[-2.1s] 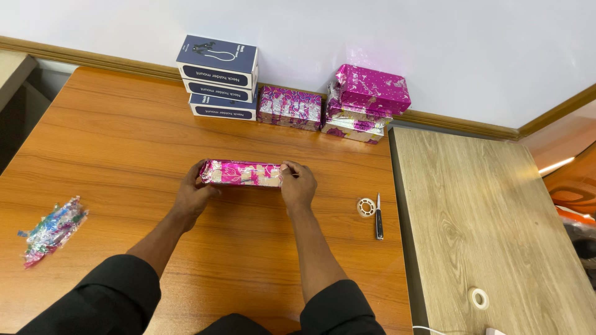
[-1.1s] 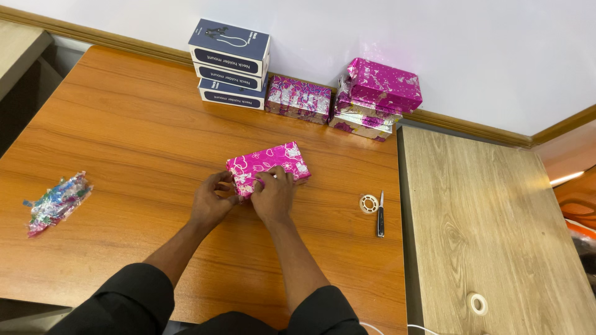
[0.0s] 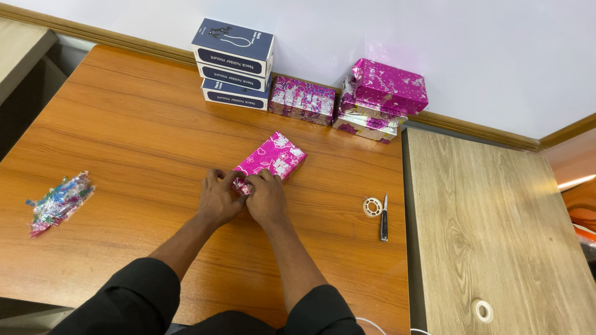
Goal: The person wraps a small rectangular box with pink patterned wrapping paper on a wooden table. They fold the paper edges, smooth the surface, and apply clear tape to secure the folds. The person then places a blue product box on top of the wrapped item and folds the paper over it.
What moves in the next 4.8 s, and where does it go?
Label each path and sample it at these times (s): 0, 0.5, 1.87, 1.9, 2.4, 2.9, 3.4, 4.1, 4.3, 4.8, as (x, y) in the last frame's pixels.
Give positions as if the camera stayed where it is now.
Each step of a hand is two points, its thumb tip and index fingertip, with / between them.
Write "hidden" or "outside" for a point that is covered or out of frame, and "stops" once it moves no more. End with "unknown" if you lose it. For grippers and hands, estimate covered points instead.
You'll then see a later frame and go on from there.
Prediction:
left hand: (245, 198)/(240, 174) (246, 200)/(241, 173) (242, 197)/(240, 175) (242, 196)/(239, 175) (244, 194)/(240, 178) (230, 203)/(240, 182) (225, 204)/(238, 178) stops

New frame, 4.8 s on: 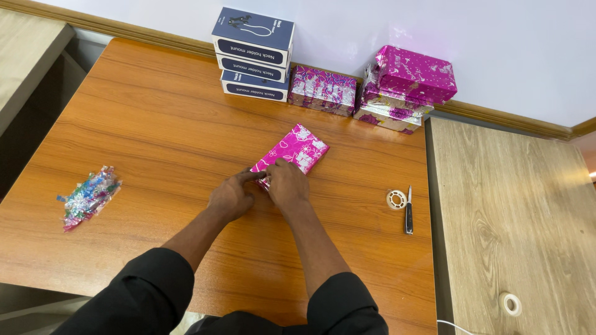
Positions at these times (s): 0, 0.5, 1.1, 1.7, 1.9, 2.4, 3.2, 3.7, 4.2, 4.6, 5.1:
pink floral wrapped box: (290, 155) (290, 156) (288, 156) (290, 156) (291, 156) (291, 156) (266, 157) stops
left hand: (245, 199)/(262, 174) (245, 201)/(262, 174) (244, 201)/(261, 173) (248, 198)/(261, 175) (252, 198)/(260, 175) (254, 193)/(259, 175) (255, 195)/(256, 187) (253, 198)/(255, 188) (252, 198)/(258, 189) (252, 200)/(259, 191) (258, 198)/(260, 190)
right hand: (270, 175)/(268, 174) (270, 178)/(270, 174) (272, 178)/(270, 174) (268, 182)/(267, 173) (269, 179)/(265, 176) (265, 183)/(264, 176) (266, 197)/(258, 187) (269, 204)/(262, 194) (268, 208)/(263, 201) (268, 214)/(263, 204) (263, 220)/(262, 209)

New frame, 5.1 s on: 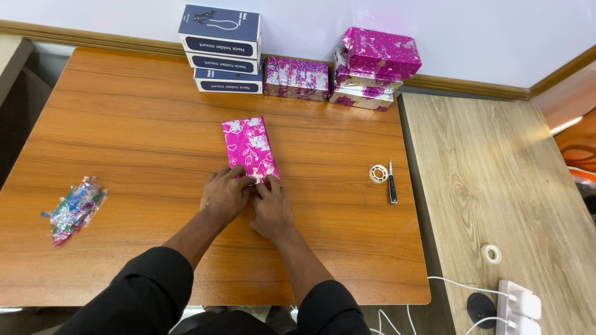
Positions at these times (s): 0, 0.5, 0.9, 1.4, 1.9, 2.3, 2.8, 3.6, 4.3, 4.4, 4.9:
small pink-flecked piece of clear tape: hidden (243, 191) (228, 199) (200, 204) (170, 203) (138, 207) (98, 209) (100, 204) (100, 199) (100, 200) hidden
left hand: (250, 190)/(251, 182) (234, 195)/(236, 185) (228, 206)/(232, 188) (200, 206)/(202, 206) (166, 204)/(171, 209) (133, 210)/(138, 216) (92, 214)/(97, 222) (94, 212)/(100, 219) (96, 211)/(93, 227) (96, 212)/(93, 227) (100, 217)/(96, 224)
right hand: (257, 211)/(255, 200) (249, 200)/(250, 197) (231, 204)/(232, 201) (201, 206)/(205, 204) (173, 200)/(178, 199) (141, 201)/(148, 201) (102, 204)/(107, 202) (103, 201)/(110, 200) (107, 204)/(114, 197) (112, 198)/(112, 195) (127, 187)/(130, 186)

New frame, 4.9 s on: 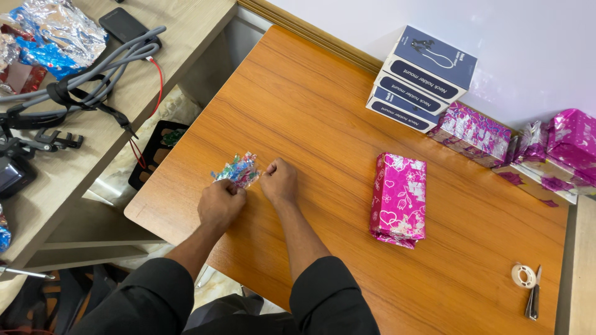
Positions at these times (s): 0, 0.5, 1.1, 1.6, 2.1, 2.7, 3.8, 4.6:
pink floral wrapped box: (399, 199) (399, 199) (399, 199) (397, 204) (397, 206) (426, 216) (415, 217) (415, 221)
left hand: (241, 190)/(235, 194) (288, 207)/(286, 203) (355, 227)/(349, 211) (375, 238)/(365, 216) (382, 244)/(368, 223) (400, 253)/(395, 236) (367, 209)/(364, 197) (372, 212)/(368, 199)
right hand: (267, 171)/(271, 171) (306, 188)/(309, 188) (367, 200)/(369, 199) (390, 241)/(414, 225) (403, 253)/(427, 227) (409, 241)/(463, 226) (380, 218)/(388, 205) (376, 231)/(385, 215)

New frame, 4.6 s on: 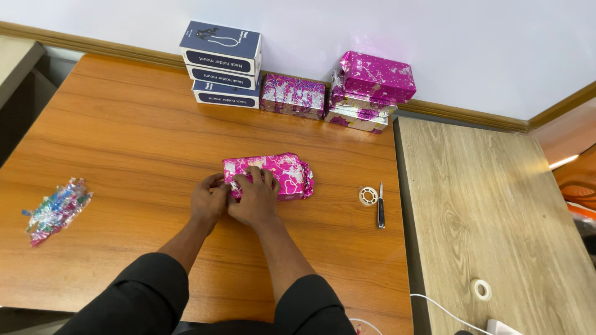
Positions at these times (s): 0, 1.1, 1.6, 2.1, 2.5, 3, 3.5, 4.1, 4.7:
pink floral wrapped box: (267, 177) (277, 173) stops
left hand: (227, 184)/(224, 176) (249, 206)/(250, 207) (252, 207)/(250, 202) (247, 202)/(252, 195) (248, 193)/(242, 188) (252, 195)/(256, 180) (251, 192)/(254, 184) stops
right hand: (231, 198)/(235, 181) (259, 212)/(252, 205) (262, 208)/(258, 203) (259, 206)/(260, 201) (253, 204)/(253, 198) (256, 202)/(256, 197) (257, 198)/(259, 195) stops

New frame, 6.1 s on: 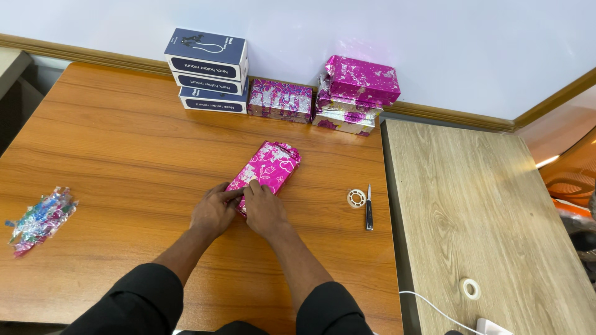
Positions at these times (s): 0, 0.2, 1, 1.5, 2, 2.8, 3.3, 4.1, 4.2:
left hand: (239, 198)/(240, 190) (239, 198)/(240, 188) (238, 200)/(240, 192) (242, 199)/(243, 184) (236, 199)/(238, 189) (236, 207)/(239, 193) (225, 216)/(235, 189) (215, 220)/(232, 187) (215, 218)/(233, 187)
right hand: (252, 206)/(249, 194) (252, 205)/(246, 195) (244, 205)/(241, 201) (249, 192)/(249, 191) (246, 193)/(248, 189) (257, 194)/(248, 191) (249, 197)/(241, 194) stops

